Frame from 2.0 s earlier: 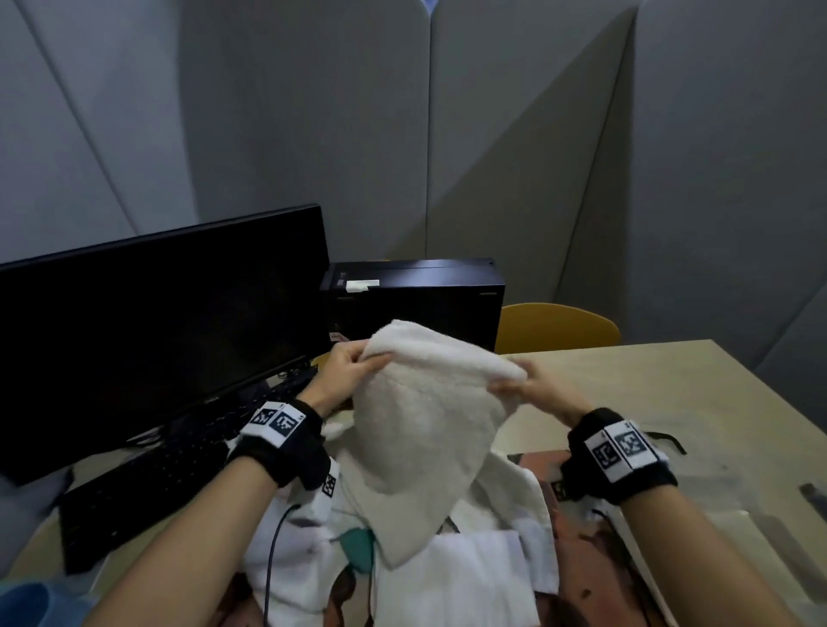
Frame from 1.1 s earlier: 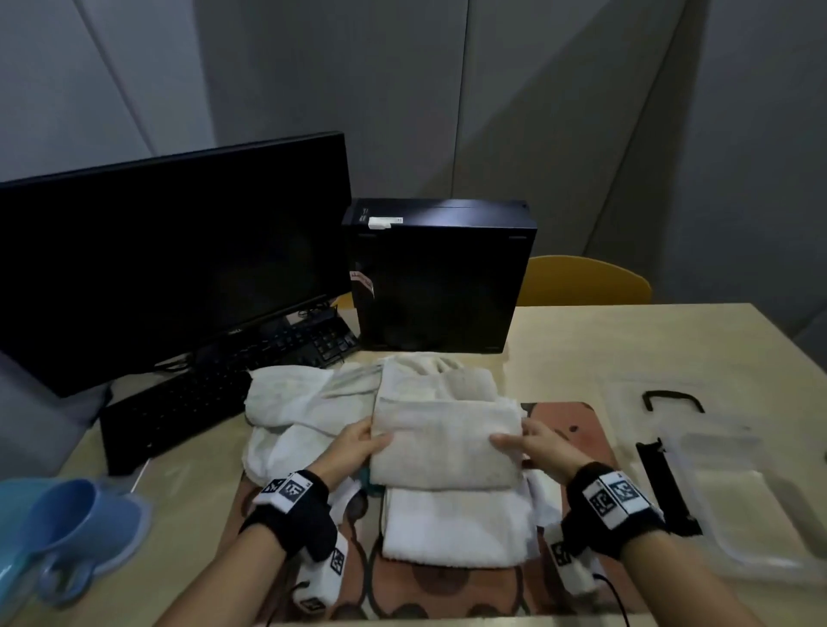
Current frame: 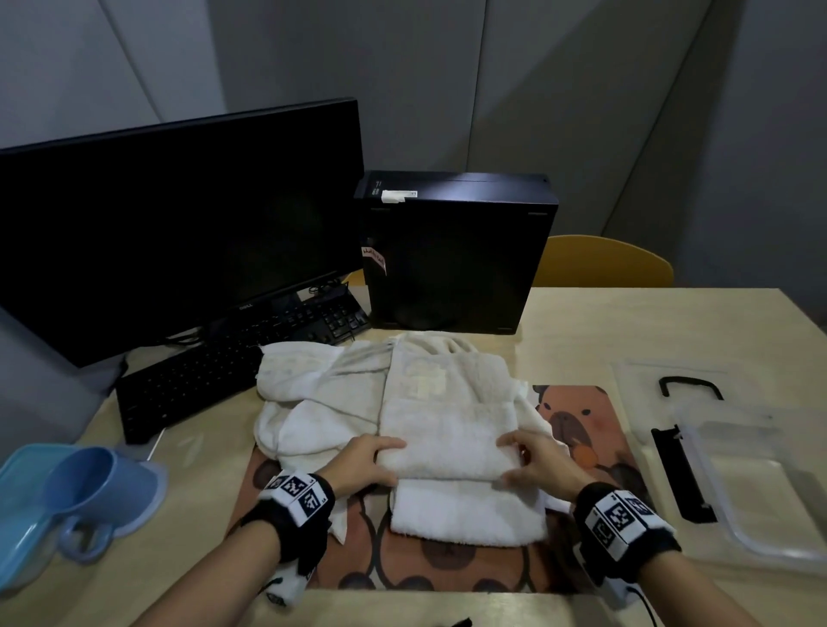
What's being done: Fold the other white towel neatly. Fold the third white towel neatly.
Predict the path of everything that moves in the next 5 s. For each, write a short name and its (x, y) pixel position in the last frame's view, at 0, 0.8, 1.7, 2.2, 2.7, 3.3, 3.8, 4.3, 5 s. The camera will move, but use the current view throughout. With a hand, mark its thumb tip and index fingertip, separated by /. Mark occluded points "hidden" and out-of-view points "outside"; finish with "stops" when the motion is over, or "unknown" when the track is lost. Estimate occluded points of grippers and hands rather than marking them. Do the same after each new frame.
white terry towel: (448, 420) (454, 414) (470, 493) (472, 508) stops
cream-white towel: (491, 372) (491, 372) (491, 372) (491, 372) (491, 389) (538, 326) (502, 336) (510, 327) (513, 523)
left hand: (399, 480)/(406, 441) (401, 407)/(398, 395) (417, 475)/(393, 429) (447, 514)/(438, 450) (440, 454)/(433, 431) (474, 298)/(469, 234) (492, 220)/(507, 220) (371, 248)/(377, 256) (351, 455)/(345, 464)
right hand: (497, 478)/(497, 450) (491, 409)/(501, 400) (518, 522)/(537, 456) (477, 523)/(492, 463) (525, 421)/(517, 429) (577, 196)/(577, 179) (515, 256)/(511, 233) (552, 257)/(571, 222) (644, 454)/(608, 446)

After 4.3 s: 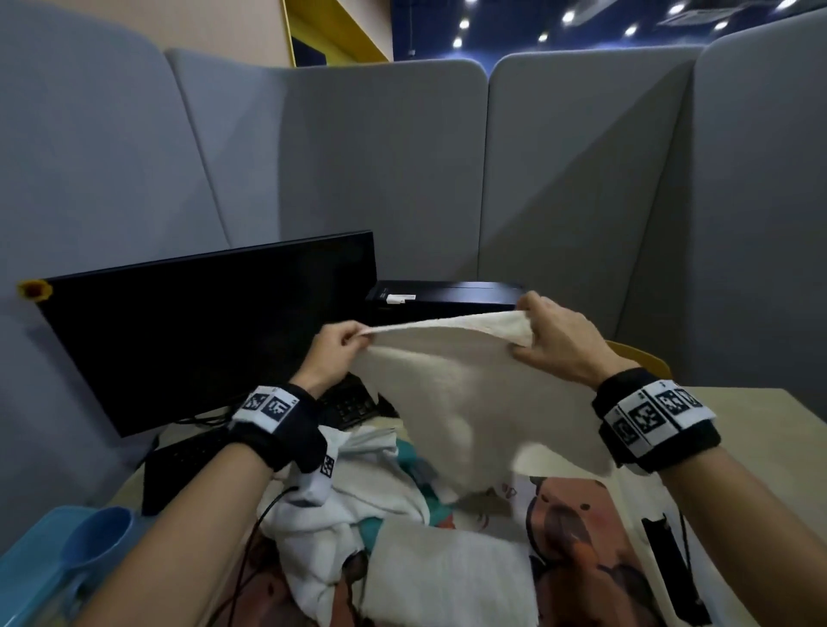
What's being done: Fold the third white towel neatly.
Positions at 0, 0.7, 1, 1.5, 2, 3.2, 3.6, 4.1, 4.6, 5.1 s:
cream-white towel: (472, 394) (445, 529) (431, 575) (415, 581) (426, 564) (386, 375) (425, 444) (403, 446) (398, 454) (410, 425)
left hand: (370, 334)/(375, 341) (334, 507)/(329, 517) (332, 552)/(321, 556) (320, 532)/(316, 521) (451, 478)/(444, 451) (310, 281)/(338, 297) (350, 333)/(353, 343) (351, 453)/(355, 466) (380, 420)/(384, 385) (359, 307)/(355, 321)
right hand: (511, 342)/(524, 315) (585, 507)/(570, 512) (526, 501)/(527, 516) (498, 535)/(512, 530) (454, 499)/(458, 467) (439, 323)/(441, 325) (447, 313)/(458, 317) (447, 457)/(452, 459) (433, 406)/(434, 409) (485, 447)/(483, 442)

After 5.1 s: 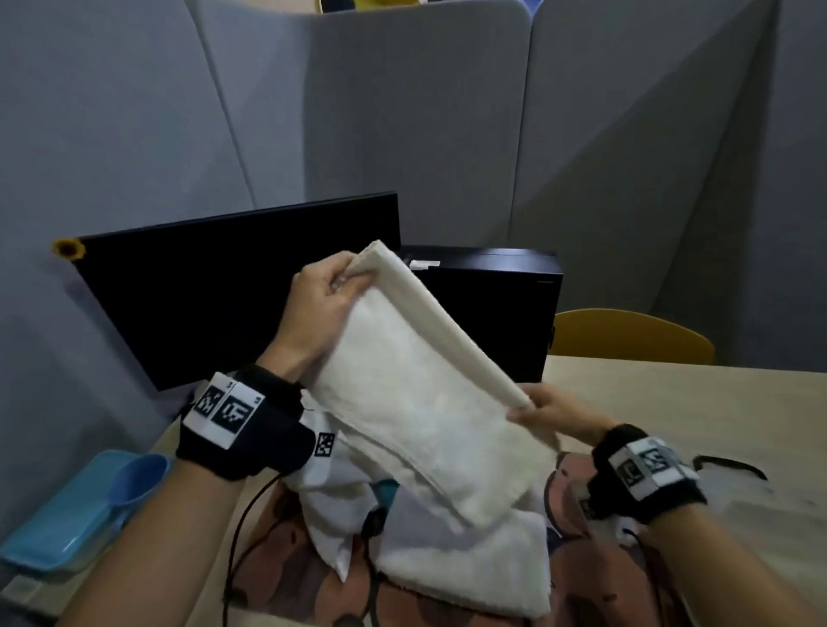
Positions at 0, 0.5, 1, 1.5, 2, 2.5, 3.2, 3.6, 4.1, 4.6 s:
cream-white towel: (426, 394) (444, 484) (440, 483) (440, 486) (451, 441) (489, 416) (444, 516) (440, 504) (445, 509) (454, 462)
left hand: (374, 272)/(371, 286) (359, 495)/(341, 484) (353, 471)/(352, 481) (352, 471)/(351, 473) (416, 419)/(428, 396) (441, 359)/(448, 349) (376, 528)/(417, 515) (407, 525)/(399, 488) (390, 555)/(411, 515) (418, 447)/(412, 445)
right hand: (504, 420)/(502, 414) (526, 525)/(529, 512) (543, 535)/(535, 525) (555, 575)/(550, 560) (449, 407)/(430, 395) (517, 319)/(501, 333) (488, 544)/(477, 557) (482, 548)/(483, 538) (495, 584)/(483, 541) (483, 468)/(491, 478)

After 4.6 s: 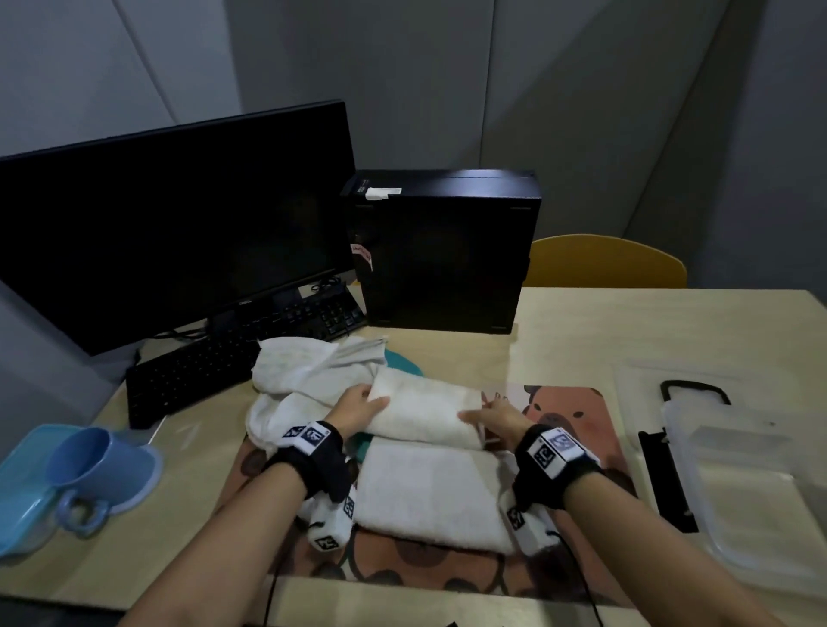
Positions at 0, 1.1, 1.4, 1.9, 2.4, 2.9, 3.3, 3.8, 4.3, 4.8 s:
cream-white towel: (426, 408) (445, 475) (433, 495) (420, 486) stops
small white towel: (329, 368) (329, 368) (329, 368) (329, 368) (317, 372) (274, 292) (324, 284) (356, 323) (328, 343) (357, 367)
left hand: (389, 395)/(383, 392) (415, 463)/(395, 415) (406, 489)/(378, 433) (418, 491)/(412, 442) (321, 388)/(332, 373) (336, 305)/(336, 310) (302, 250)/(308, 254) (364, 349)/(378, 311) (375, 353)/(387, 355) (345, 309)/(354, 301)
right hand: (457, 411)/(465, 419) (476, 481)/(498, 447) (471, 504)/(491, 457) (426, 492)/(453, 489) (383, 420)/(388, 385) (405, 271)/(389, 268) (475, 258)/(479, 258) (440, 287)/(423, 266) (465, 235)/(460, 228) (459, 325)/(457, 313)

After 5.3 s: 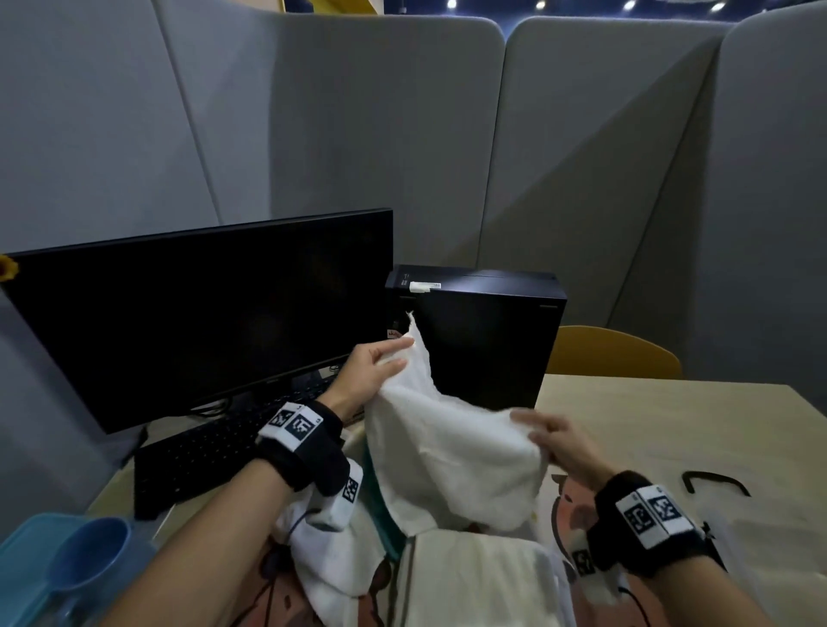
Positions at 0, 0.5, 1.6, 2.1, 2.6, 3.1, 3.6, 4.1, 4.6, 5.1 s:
small white towel: (450, 455) (466, 548) (494, 441) outside (471, 568) (473, 576) (475, 590) (488, 497) (498, 390) (477, 573)
left hand: (405, 359)/(412, 337) (374, 565)/(389, 559) (373, 374)/(386, 387) outside/(394, 623) (375, 513)/(380, 500) (463, 497)/(451, 457) (463, 537)/(455, 538) (476, 464)/(495, 412) (454, 353)/(467, 349) (452, 568)/(460, 577)
right hand: (531, 436)/(509, 418) (566, 556)/(544, 548) (602, 372)/(607, 380) (601, 617)/(601, 618) (543, 511)/(538, 517) (516, 513)/(517, 467) (534, 578)/(565, 591) (527, 461)/(506, 438) (529, 347)/(520, 338) (521, 583)/(507, 565)

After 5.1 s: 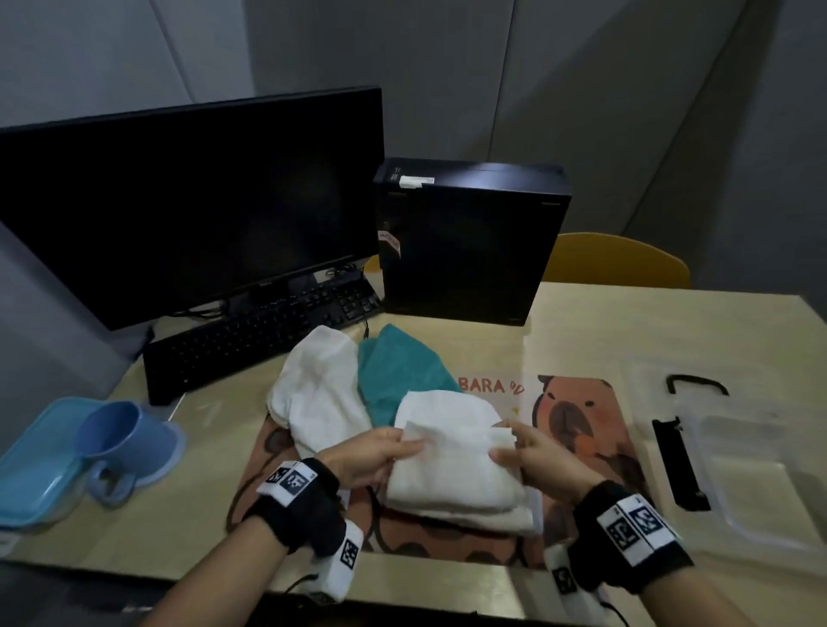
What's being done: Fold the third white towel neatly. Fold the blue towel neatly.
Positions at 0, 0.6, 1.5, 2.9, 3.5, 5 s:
small white towel: (452, 451) (440, 448) (444, 397) (507, 379) (491, 393) (491, 393)
teal blue towel: (398, 371) (398, 371) (398, 371) (398, 371) (405, 378) (445, 295)
left hand: (430, 447)/(437, 454) (405, 437)/(415, 441) (426, 394)/(416, 399) (475, 394)/(484, 380) (395, 394)/(394, 373) (382, 288)/(384, 269)
right hand: (491, 460)/(481, 446) (461, 454)/(478, 426) (471, 383)/(485, 402) (507, 404)/(523, 366) (498, 418)/(486, 388) (535, 258)/(534, 264)

